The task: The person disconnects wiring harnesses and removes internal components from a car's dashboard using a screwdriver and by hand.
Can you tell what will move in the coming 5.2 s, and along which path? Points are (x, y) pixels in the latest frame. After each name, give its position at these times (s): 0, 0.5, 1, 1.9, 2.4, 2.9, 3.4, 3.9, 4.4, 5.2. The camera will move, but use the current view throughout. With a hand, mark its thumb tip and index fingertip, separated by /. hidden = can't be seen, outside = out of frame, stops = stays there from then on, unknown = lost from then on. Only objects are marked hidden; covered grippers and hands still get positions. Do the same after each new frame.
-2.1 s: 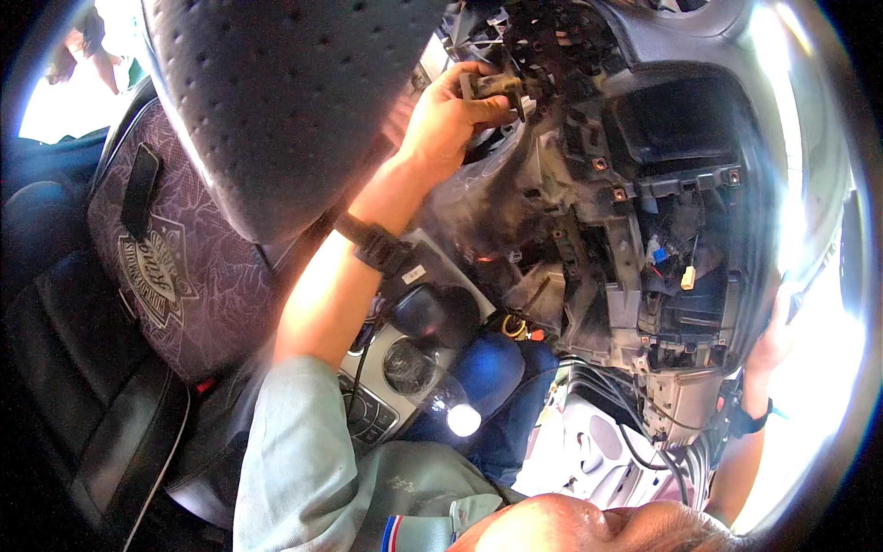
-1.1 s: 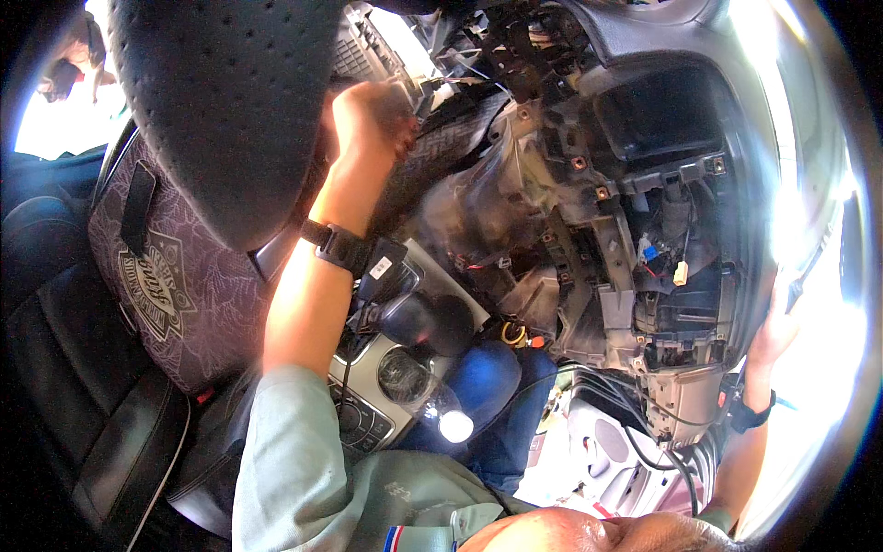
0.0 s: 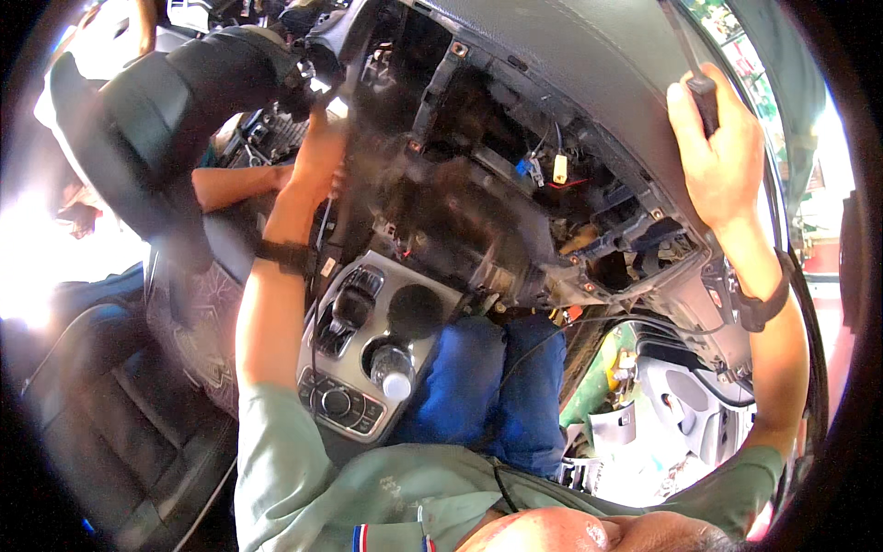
black-handled socket screwdriver: (701, 94) (606, 269) (517, 370) (453, 284) (471, 258) (479, 241) (476, 264) (476, 253) (479, 249) (481, 245)
left hand: (325, 115)/(347, 139) (401, 264)/(412, 234) (501, 346)/(522, 341) (455, 235)/(473, 244) (484, 254)/(494, 256) (488, 237)/(499, 245) (495, 253)/(503, 257) (490, 245)/(499, 248) (492, 249)/(497, 250) (493, 243)/(499, 243)
right hand: (677, 89)/(689, 75) (669, 70)/(671, 80) (517, 402)/(520, 369) (610, 227)/(602, 210) (684, 302)/(681, 274) (692, 301)/(691, 272) (689, 300)/(688, 272) (688, 298)/(688, 272) (673, 292)/(672, 276) (677, 308)/(674, 302)

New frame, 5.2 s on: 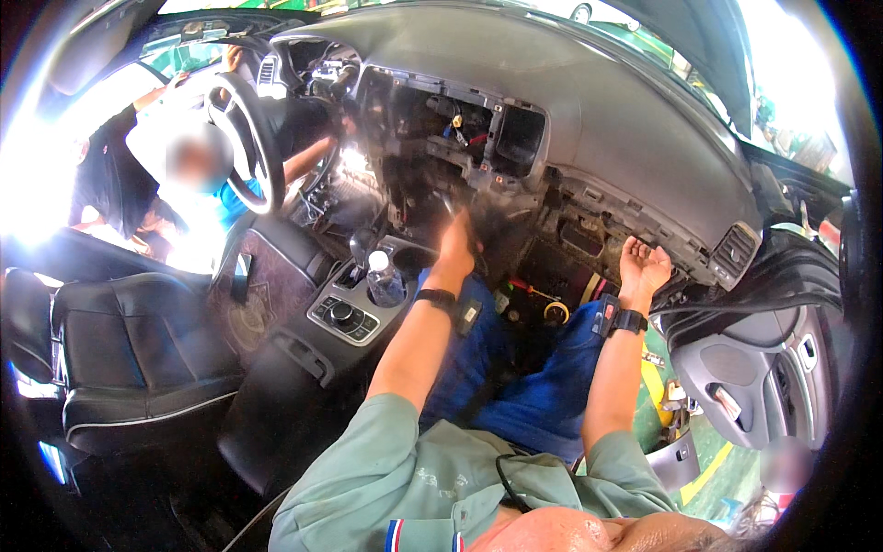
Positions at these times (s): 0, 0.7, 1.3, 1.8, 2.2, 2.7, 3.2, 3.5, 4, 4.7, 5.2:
black-handled socket screwdriver: (455, 215) (457, 216) (464, 217) (462, 225) (459, 229) (457, 231) (449, 229) (446, 229) (442, 244) (445, 231) (442, 228)
left hand: (463, 211)/(470, 214) (466, 212)/(472, 215) (471, 209)/(479, 213) (471, 214)/(481, 220) (461, 217)/(467, 225) (455, 212)/(464, 216) (449, 214)/(462, 215) (442, 216)/(454, 219) (443, 218)/(454, 219) (444, 211)/(454, 214) (444, 208)/(456, 212)
right hand: (656, 248)/(651, 244) (653, 245)/(651, 243) (657, 246)/(659, 248) (656, 252)/(659, 247) (646, 260)/(647, 254) (547, 218)/(537, 216) (520, 208)/(513, 203) (523, 210)/(515, 205) (535, 214)/(527, 207) (685, 276)/(680, 269) (705, 271)/(704, 251)

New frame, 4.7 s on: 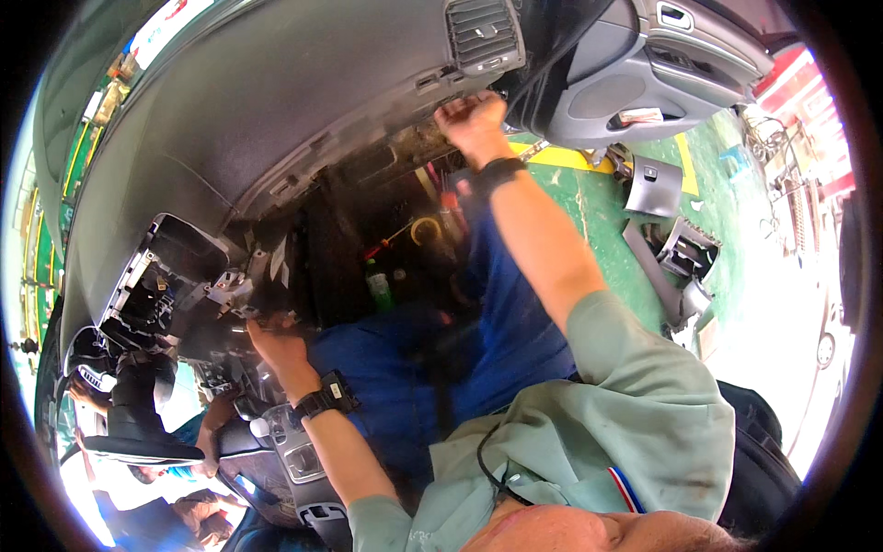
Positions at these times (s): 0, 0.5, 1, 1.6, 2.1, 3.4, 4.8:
black-handled socket screwdriver: (269, 326) (265, 327) (269, 330) (274, 325) (273, 327) (224, 351) (210, 205)
left hand: (249, 318)/(257, 307) (246, 316)/(256, 304) (246, 319)/(257, 311) (251, 315)/(258, 304) (256, 314)/(263, 302) (225, 327)/(231, 311) (209, 200)/(215, 212)
right hand: (473, 92)/(461, 93) (487, 64)/(466, 51) (503, 54)/(490, 58) (505, 13)/(484, 14) (508, 19)/(489, 20) (536, 22)/(517, 17) (523, 17)/(505, 15)

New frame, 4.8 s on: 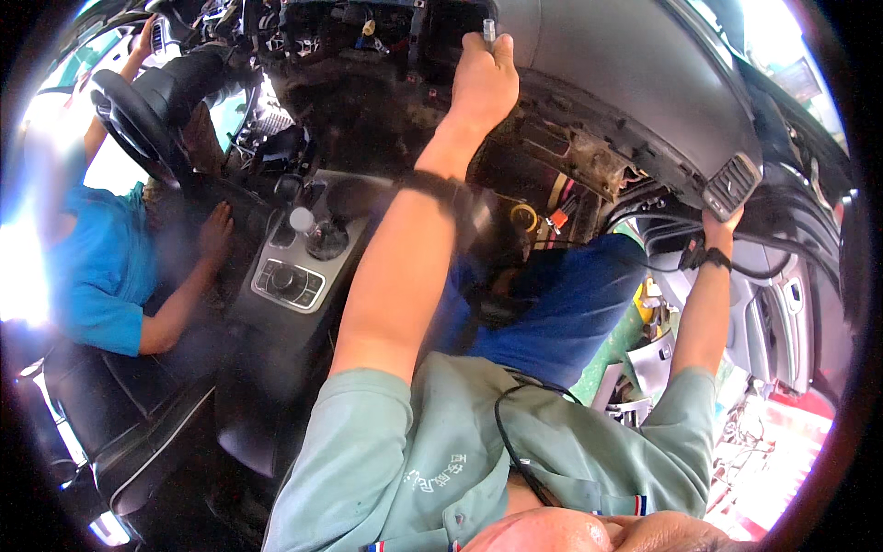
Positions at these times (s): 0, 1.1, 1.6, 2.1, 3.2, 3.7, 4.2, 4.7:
black-handled socket screwdriver: (490, 37) (423, 311) (436, 331) (441, 337) stops
left hand: (502, 37)/(479, 44) (433, 311)/(439, 321) (437, 338)/(439, 342) (438, 343)/(440, 343) stops
right hand: (731, 185)/(724, 170) (675, 211)/(671, 214) (543, 118)/(530, 110) (543, 111)/(527, 99) (529, 117)/(528, 113) (520, 128)/(532, 118) (517, 131)/(529, 115) (521, 138)/(527, 130)

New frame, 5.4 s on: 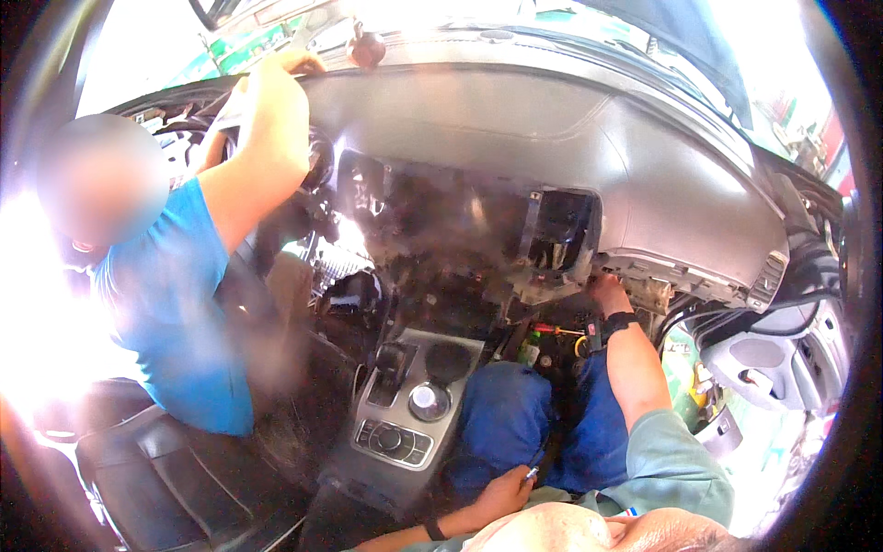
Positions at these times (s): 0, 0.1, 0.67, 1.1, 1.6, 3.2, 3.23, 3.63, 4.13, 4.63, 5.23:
black-handled socket screwdriver: (530, 473) (529, 476) (528, 468) (516, 463) (517, 461) (500, 446) (500, 445) (499, 445) (505, 441) (501, 442) (510, 438)
left hand: (532, 479)/(530, 475) (532, 480)/(529, 476) (533, 477)/(528, 472) (528, 470)/(527, 466) (527, 468)/(526, 468) (515, 457)/(516, 460) (516, 456)/(517, 460) (517, 462)/(516, 462) (522, 456)/(519, 462) (516, 458)/(516, 462) (521, 453)/(521, 459)
right hand: (593, 286)/(598, 280) (593, 286)/(598, 281) (588, 287)/(593, 287) (582, 290)/(584, 286) (579, 285)/(582, 282) (560, 285)/(561, 278) (560, 286)/(561, 279) (560, 284)/(561, 276) (562, 287)/(563, 277) stops

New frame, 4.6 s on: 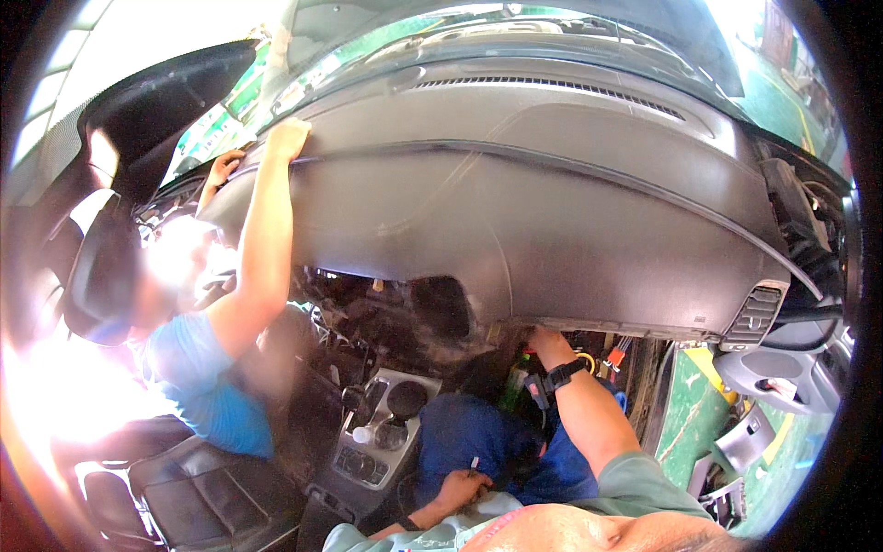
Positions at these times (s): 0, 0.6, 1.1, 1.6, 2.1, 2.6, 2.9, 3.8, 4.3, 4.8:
black-handled socket screwdriver: (473, 466) (479, 464) (478, 468) (474, 473) (473, 478) (482, 487) (491, 495) (505, 501) stops
left hand: (485, 482)/(488, 485) (488, 479)/(490, 483) (486, 481)/(490, 485) (482, 483)/(487, 490) (477, 489)/(484, 497) (486, 500)/(491, 506) (492, 508)/(495, 512) (498, 511)/(498, 510) stops
right hand: (523, 322)/(528, 308) (525, 323)/(530, 307) (529, 315)/(535, 298) (528, 310)/(535, 292) (541, 287)/(528, 283) (492, 356)/(487, 353) (426, 307)/(454, 269) (420, 270)/(443, 251) (405, 248)/(415, 259) (411, 244)/(424, 259)

